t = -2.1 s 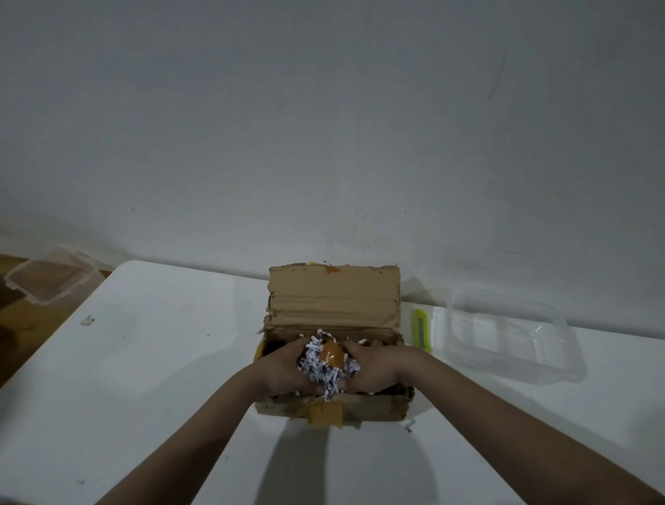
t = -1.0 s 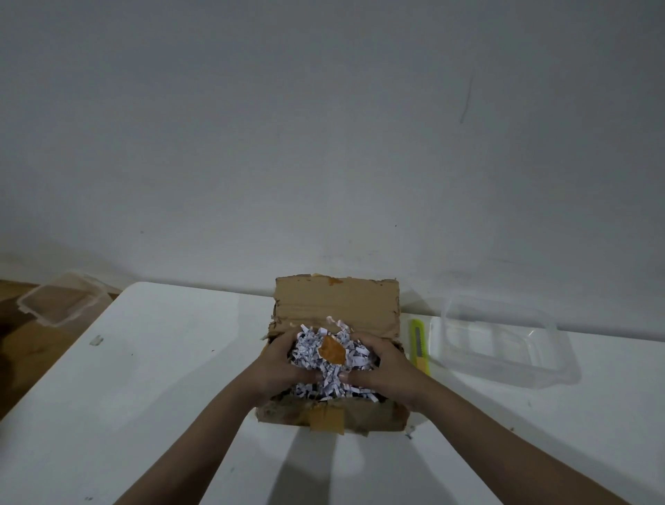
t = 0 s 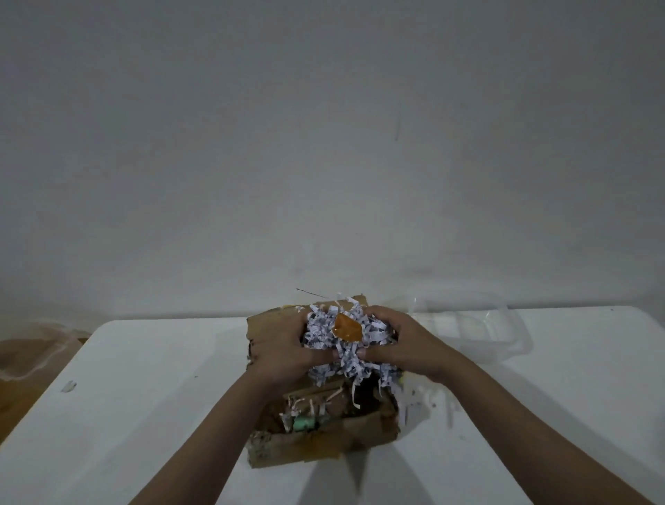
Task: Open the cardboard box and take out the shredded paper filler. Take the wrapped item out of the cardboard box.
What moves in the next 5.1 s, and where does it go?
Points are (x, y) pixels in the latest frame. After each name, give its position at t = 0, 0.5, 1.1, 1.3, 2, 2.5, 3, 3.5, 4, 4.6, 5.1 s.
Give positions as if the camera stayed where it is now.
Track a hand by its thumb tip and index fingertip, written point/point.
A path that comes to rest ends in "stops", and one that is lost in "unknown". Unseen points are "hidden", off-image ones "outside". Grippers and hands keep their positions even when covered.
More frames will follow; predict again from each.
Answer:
brown cardboard box: (317, 401) (317, 401) (317, 401) (317, 401) (317, 401) (317, 380) (322, 385) (321, 379) (323, 379) (336, 378) (349, 378)
bundle of shredded paper filler: (348, 342) (486, 384) (499, 414) (503, 414) (524, 415) stops
wrapped green tube with black pen: (303, 424) (303, 424) (303, 424) (303, 424) (303, 424) (303, 424) (303, 424) (306, 423) (311, 407) (372, 347) (444, 393)
left hand: (339, 354)/(334, 327) (487, 401)/(481, 363) (557, 455)/(499, 369) (517, 432)/(495, 359) (412, 411)/(398, 373) (277, 400)/(269, 360) (291, 433)/(268, 360) (293, 439)/(259, 360) (294, 437)/(260, 359) (317, 428)/(276, 351) (324, 427)/(295, 345)
right hand: (353, 350)/(354, 310) (509, 404)/(498, 365) (552, 447)/(533, 372) (563, 444)/(548, 368) (426, 395)/(416, 360) (323, 389)/(315, 371) (312, 424)/(313, 374) (299, 437)/(290, 412) (305, 420)/(293, 410) (351, 354)/(349, 339) (445, 400)/(441, 386)

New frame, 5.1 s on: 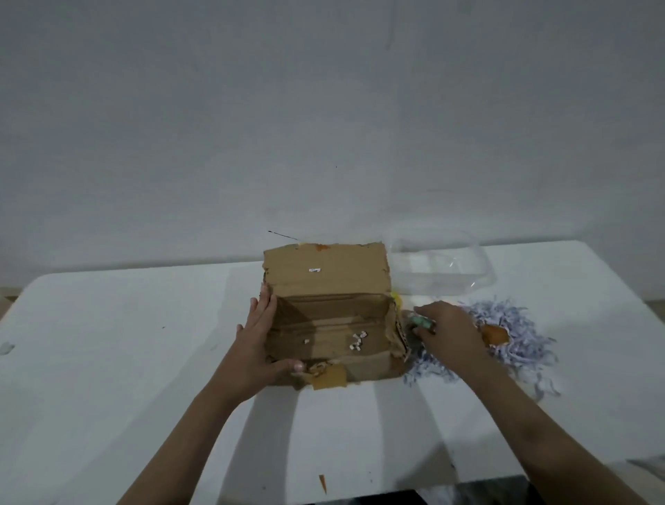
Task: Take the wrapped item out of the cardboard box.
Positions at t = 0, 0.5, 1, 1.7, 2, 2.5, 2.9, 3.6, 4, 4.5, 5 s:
brown cardboard box: (330, 315) (305, 318) (295, 333) (303, 334) (303, 334) (304, 336) (302, 334) (299, 329) (300, 314) (312, 326) (314, 329)
left hand: (310, 363)/(273, 287) (305, 359)/(249, 315) (291, 357)/(271, 334) (300, 368)/(264, 328) (299, 367)/(264, 330) (304, 369)/(265, 329) (314, 376)/(265, 331) (319, 374)/(259, 327) (303, 362)/(258, 305) (263, 340)/(236, 302) (294, 356)/(229, 316)
right hand: (421, 329)/(417, 317) (354, 329)/(345, 320) (331, 307)/(333, 284) (292, 370)/(304, 316) (306, 354)/(309, 337) (307, 324)/(306, 320) (417, 304)/(411, 302) (336, 318)/(333, 287) (337, 319)/(349, 284) (354, 336)/(363, 327) (347, 337)/(343, 323)

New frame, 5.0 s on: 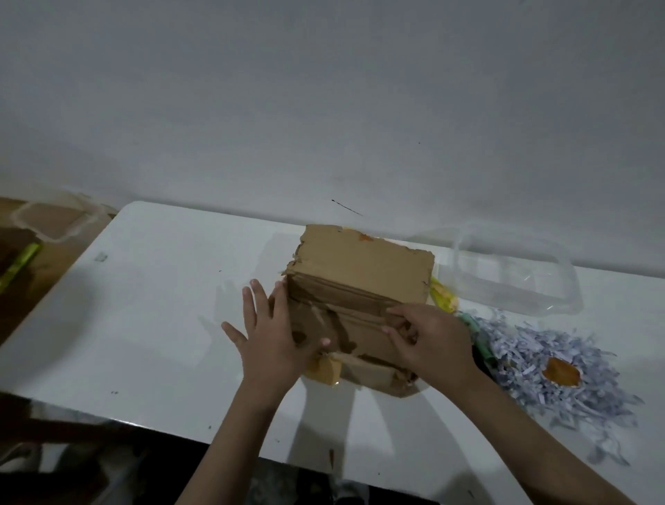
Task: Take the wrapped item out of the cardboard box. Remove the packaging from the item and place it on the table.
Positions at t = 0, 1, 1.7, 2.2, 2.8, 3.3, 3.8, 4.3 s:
brown cardboard box: (355, 310) (334, 341) (346, 310) (335, 310) stops
bundle of shredded paper filler: (551, 373) (551, 373) (551, 373) (518, 362) (539, 376) (568, 389) (556, 394) (552, 393)
left hand: (331, 332)/(277, 277) (318, 342)/(282, 281) (335, 294)/(307, 277) (517, 363)/(498, 315) (530, 368)/(534, 360) (546, 402)/(537, 388) (582, 432)/(561, 402) (565, 426)/(539, 383)
right hand: (388, 328)/(387, 313) (369, 327)/(359, 303) (398, 314)/(396, 289) (552, 376)/(566, 345) (585, 383)/(588, 369) (645, 394)/(647, 384) (591, 359)/(585, 346) (548, 356)/(556, 357)

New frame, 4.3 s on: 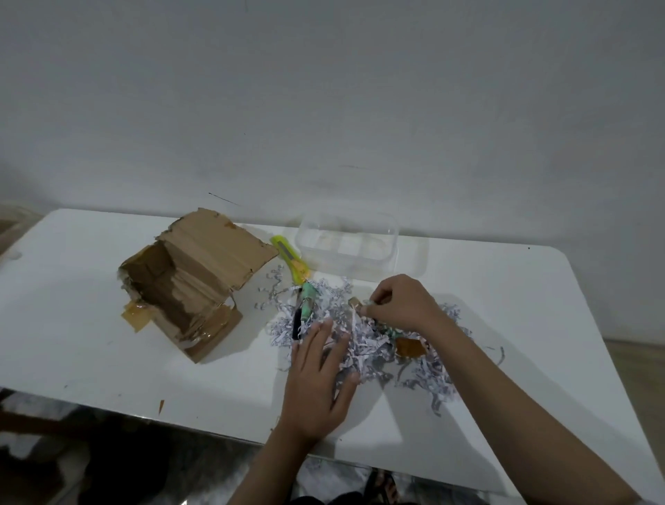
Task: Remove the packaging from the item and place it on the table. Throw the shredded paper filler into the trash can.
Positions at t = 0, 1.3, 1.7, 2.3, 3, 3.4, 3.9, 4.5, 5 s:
bundle of shredded paper filler: (369, 344) (384, 346) (369, 346) (362, 349) (378, 345) (377, 344) (381, 344) (368, 343) (378, 332)
wrapped green tube with black pen: (304, 307) (304, 307) (303, 310) (308, 314) (362, 256) (495, 261) (504, 275) stops
wrapped green tube with gold carton: (366, 311) hidden (489, 285) stops
left hand: (354, 366)/(347, 333) (346, 362)/(341, 328) (331, 357)/(326, 342) (332, 355)/(325, 341) (330, 355)/(324, 340) (331, 354)/(326, 338) (333, 347)/(309, 318) (357, 324)/(350, 301) (359, 312)/(367, 296)
right hand: (360, 309)/(372, 311) (443, 262)/(448, 248) (315, 300)/(295, 290) (313, 308)/(292, 304) (363, 267)/(364, 243) (500, 267)/(508, 277) (496, 277)/(503, 267) (373, 326)/(387, 297) (391, 307)/(385, 295)

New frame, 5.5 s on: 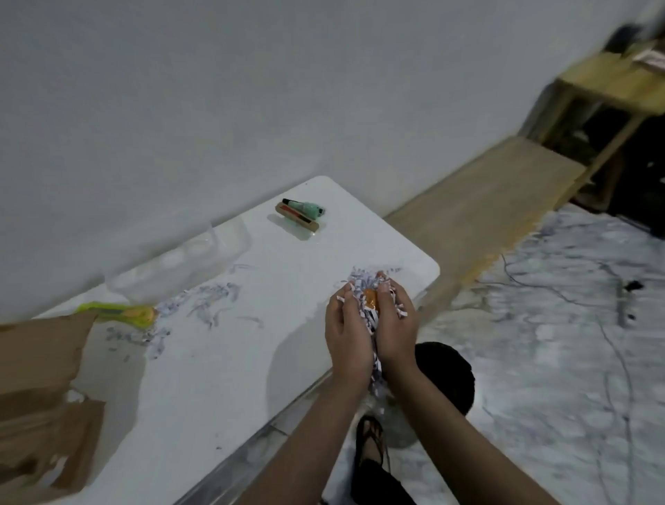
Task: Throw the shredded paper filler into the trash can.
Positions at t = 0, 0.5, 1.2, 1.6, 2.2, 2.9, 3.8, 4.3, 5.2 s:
brown cardboard box: (44, 401) (44, 401) (44, 401) (44, 401) (44, 401) outside outside stops
bundle of shredded paper filler: (369, 307) (469, 367) (432, 378) (425, 390) stops
small clump of paper scraps: (182, 312) (182, 312) (182, 312) (182, 312) (182, 312) (182, 312) (182, 316) (159, 340) (174, 357)
left hand: (349, 293)/(356, 281) (493, 339)/(504, 346) (451, 341)/(440, 363) (459, 343)/(459, 350) (306, 368)/(304, 361) (56, 427)/(48, 413) (155, 331)/(127, 337) (144, 348)/(134, 330) (115, 374)/(113, 363)
right hand: (382, 286)/(374, 279) (523, 344)/(509, 345) (478, 349)/(480, 360) (477, 355)/(485, 360) (349, 313)/(352, 299) (165, 334)/(197, 288) (188, 314)/(204, 299) (162, 332)/(155, 331) (154, 393)/(145, 337)

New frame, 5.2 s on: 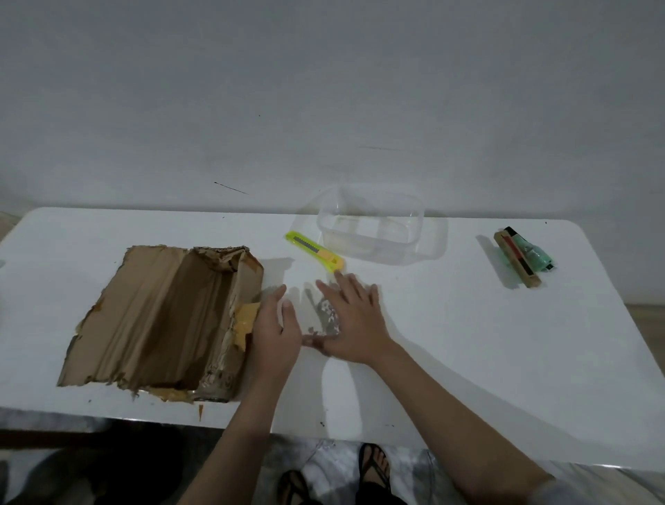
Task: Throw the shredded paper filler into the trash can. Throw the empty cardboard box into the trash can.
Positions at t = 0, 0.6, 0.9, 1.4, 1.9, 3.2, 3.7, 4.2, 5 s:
brown cardboard box: (169, 323) (169, 323) (169, 323) hidden hidden (166, 327) (193, 310) (239, 300) (267, 274)
small clump of paper scraps: (328, 315) (370, 347) (493, 405) outside outside hidden hidden hidden hidden
left hand: (288, 300)/(289, 288) (307, 350)/(312, 332) (372, 389)/(379, 368) (601, 428)/(590, 393) (603, 418)/(584, 379) (185, 395)/(127, 371) (193, 364)/(132, 327) (203, 351)/(172, 287) (172, 304)/(152, 282)
right hand: (303, 337)/(318, 282) (360, 347)/(366, 358) (485, 407)/(479, 432) outside outside (372, 407)/(365, 392) (330, 398)/(322, 388) (262, 310)/(259, 308) (261, 302)/(291, 281)

